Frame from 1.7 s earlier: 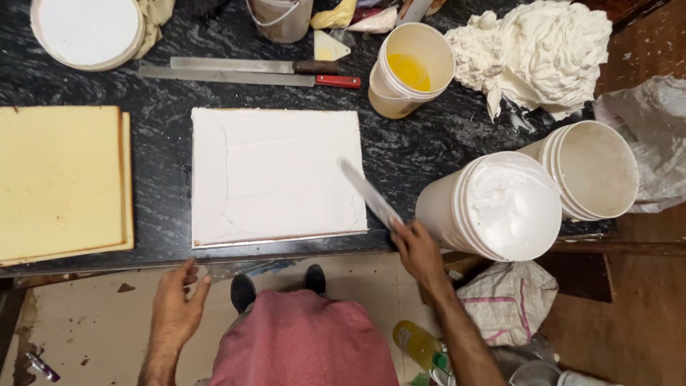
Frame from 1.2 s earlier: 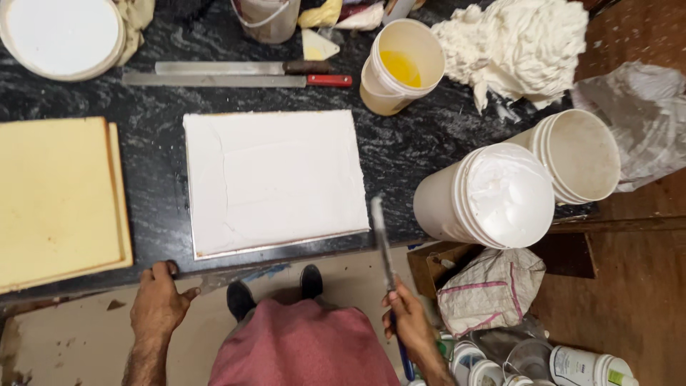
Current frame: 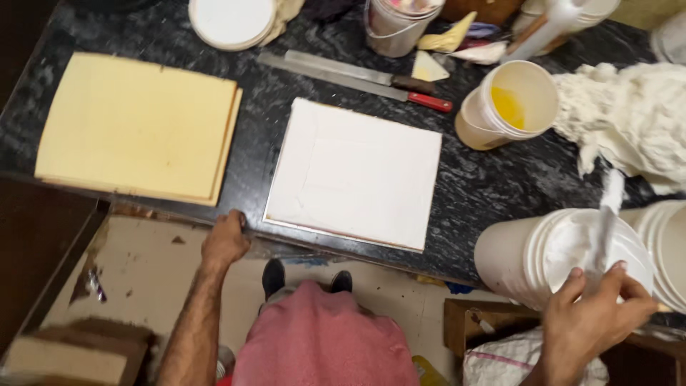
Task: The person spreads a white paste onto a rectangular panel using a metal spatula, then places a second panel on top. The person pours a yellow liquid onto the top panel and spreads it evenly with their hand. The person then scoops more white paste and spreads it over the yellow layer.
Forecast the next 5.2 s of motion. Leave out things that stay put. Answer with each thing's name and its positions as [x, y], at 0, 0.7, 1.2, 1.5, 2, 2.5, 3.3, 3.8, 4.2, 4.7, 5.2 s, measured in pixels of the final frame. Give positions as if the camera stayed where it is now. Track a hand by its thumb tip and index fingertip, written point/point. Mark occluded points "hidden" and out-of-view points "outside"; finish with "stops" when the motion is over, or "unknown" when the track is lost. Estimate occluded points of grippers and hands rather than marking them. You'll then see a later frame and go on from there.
blue-handled metal spatula: [598, 257] [495, 162] stops
yellow sponge cake sheet: [137, 127] [137, 127] [137, 127] [137, 127] [107, 149] [115, 156] [300, 172] [354, 161] [357, 158] [358, 160] [348, 168]
left hand: [246, 237]/[238, 219] [254, 230]/[244, 208] [164, 184]/[129, 158] [185, 177]/[177, 141] [77, 165]/[32, 148] [66, 179]/[81, 168] [227, 183]/[245, 162] [282, 173]/[291, 147] [284, 173]/[290, 148] [286, 177]/[288, 150] [275, 197]/[268, 177]
right hand: [570, 271]/[604, 264] [444, 225]/[435, 223] [302, 196]/[299, 187] [210, 192]/[224, 172] [197, 191]/[229, 169] [190, 175]/[199, 168] [392, 225]/[395, 204] [440, 204]/[441, 177] [436, 196]/[439, 169] [433, 188]/[432, 159] [415, 197]/[429, 178]

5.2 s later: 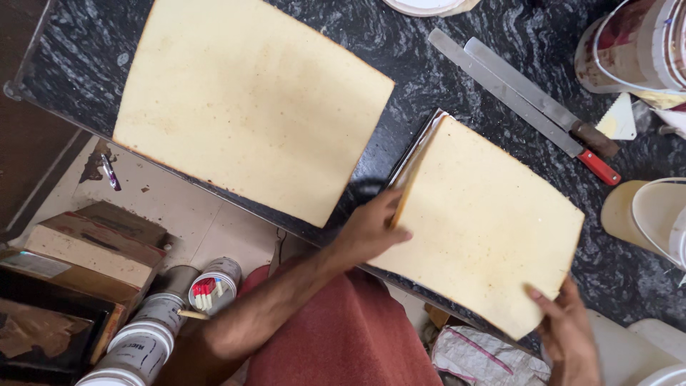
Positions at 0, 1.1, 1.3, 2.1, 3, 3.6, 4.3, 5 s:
yellow sponge cake sheet: [485, 223] [453, 201] [456, 197] [470, 217] [466, 210] [458, 202] [428, 192] [463, 182]
left hand: [409, 236]/[400, 191] [375, 229]/[364, 169] [380, 231]/[364, 170] [320, 207]/[317, 174] [414, 146]/[413, 108] [440, 140]/[426, 98] [338, 213]/[308, 177] [460, 274]/[434, 258]
right hand: [531, 290]/[548, 269] [407, 162]/[435, 127] [413, 153]/[440, 120] [452, 242]/[452, 205] [447, 191]/[473, 151] [413, 172]/[449, 135] [358, 199]/[376, 145] [544, 261]/[553, 236]

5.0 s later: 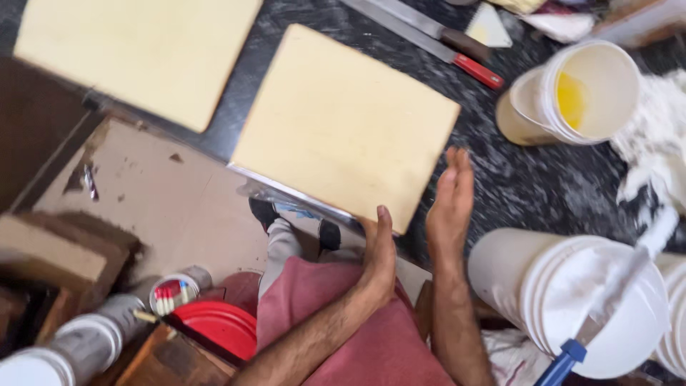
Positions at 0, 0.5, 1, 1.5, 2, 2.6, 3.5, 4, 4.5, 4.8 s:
white bucket of cream: [573, 300] [573, 300] [573, 300] [573, 300] [573, 300] [573, 300] [542, 267] [621, 209] [628, 217] [628, 217]
small bucket of yellow syrup: [570, 96] [570, 96] [570, 96] [570, 96] [570, 96] [570, 96] [582, 99] [545, 132] [518, 155] [518, 155]
clear plastic measuring cup: hidden [600, 91] [600, 91] [600, 91] [600, 91] [600, 91] [600, 91] [600, 91] [600, 91] [510, 151]
left hand: [377, 210]/[368, 213] [419, 197]/[428, 147] [446, 160]/[455, 112] [349, 108]/[341, 56] [329, 79]/[318, 35] [320, 21]/outside [560, 111]/[562, 89] [517, 143]/[515, 122] [351, 163]/[346, 138] [222, 145]/[198, 127]
right hand: [449, 173]/[460, 152] [400, 240]/[424, 209] [388, 229]/[408, 210] [443, 116]/[443, 101] [335, 44]/[319, 9] [539, 277]/[576, 271] [528, 293]/[526, 283] [631, 244]/[624, 234] [536, 161]/[550, 135] [514, 154]/[512, 149]

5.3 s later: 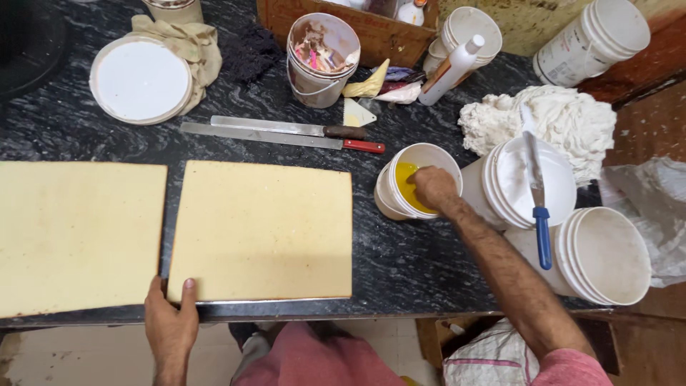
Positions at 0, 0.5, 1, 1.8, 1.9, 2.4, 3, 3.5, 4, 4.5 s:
clear plastic measuring cup: [414, 183] [409, 182] [411, 179] [414, 186] [415, 180] [443, 181] [341, 238] [309, 229] [297, 176] [286, 145]
left hand: [190, 281]/[154, 279] [193, 280]/[157, 278] [176, 281]/[114, 281] [161, 303]/[97, 302] [163, 304]/[98, 303] [200, 290]/[168, 275] [241, 289]/[200, 251] [247, 279]/[204, 234] [240, 240]/[201, 202] [243, 208]/[197, 178]
right hand: [417, 191]/[407, 182] [413, 187]/[402, 177] [430, 165]/[421, 155] [411, 189]/[405, 176] [421, 183]/[415, 167] [453, 181]/[448, 165] [309, 239]/[306, 225] [257, 230]/[262, 213] [244, 173]/[248, 158] [241, 135]/[245, 125]

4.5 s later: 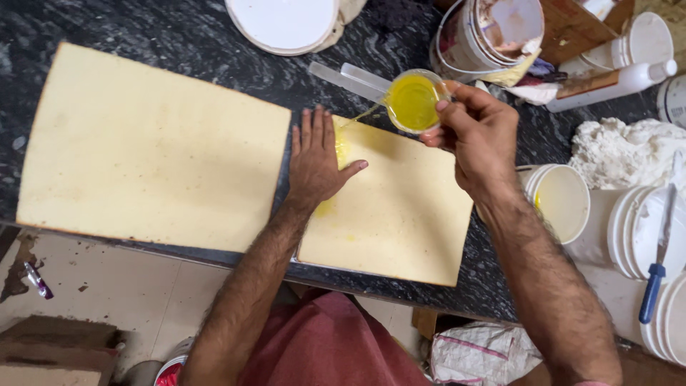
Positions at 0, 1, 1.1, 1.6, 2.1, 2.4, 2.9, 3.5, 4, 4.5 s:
clear plastic measuring cup: [416, 102] [566, 159] [564, 161] [478, 120] [518, 134] [559, 164] [470, 135] [525, 180] [475, 194] [552, 197]
left hand: [366, 165]/[324, 111] [477, 269]/[482, 204] [472, 262]/[475, 198] [372, 172]/[327, 115] [417, 192]/[404, 118] [457, 282]/[471, 213] [375, 188]/[340, 121] [441, 255]/[440, 178] [390, 214]/[342, 156] [449, 250]/[440, 180]
right hand: [443, 100]/[441, 84] [594, 166]/[598, 152] [590, 168]/[595, 154] [502, 124]/[502, 108] [540, 138]/[541, 123] [582, 169]/[586, 155] [493, 138]/[498, 123] [540, 185]/[547, 175] [475, 209]/[483, 212] [566, 200]/[578, 193]

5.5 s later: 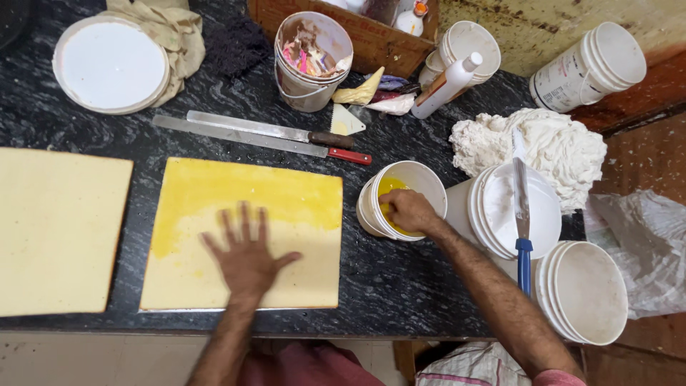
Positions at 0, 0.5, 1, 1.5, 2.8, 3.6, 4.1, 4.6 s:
clear plastic measuring cup: [394, 202] [397, 198] [375, 198] [226, 195] [251, 204] [345, 214] [239, 221] [294, 225]
left hand: [300, 256]/[258, 210] [319, 288]/[288, 229] [233, 259]/[188, 209] [212, 244]/[164, 192] [212, 262]/[165, 210] [317, 333]/[306, 254] [209, 274]/[166, 219] [284, 290]/[245, 224]
right hand: [392, 213]/[380, 201] [412, 201]/[407, 184] [392, 201]/[387, 180] [243, 190]/[245, 176] [265, 199]/[267, 183] [359, 213]/[363, 199] [256, 215]/[256, 199] [309, 224]/[310, 213]

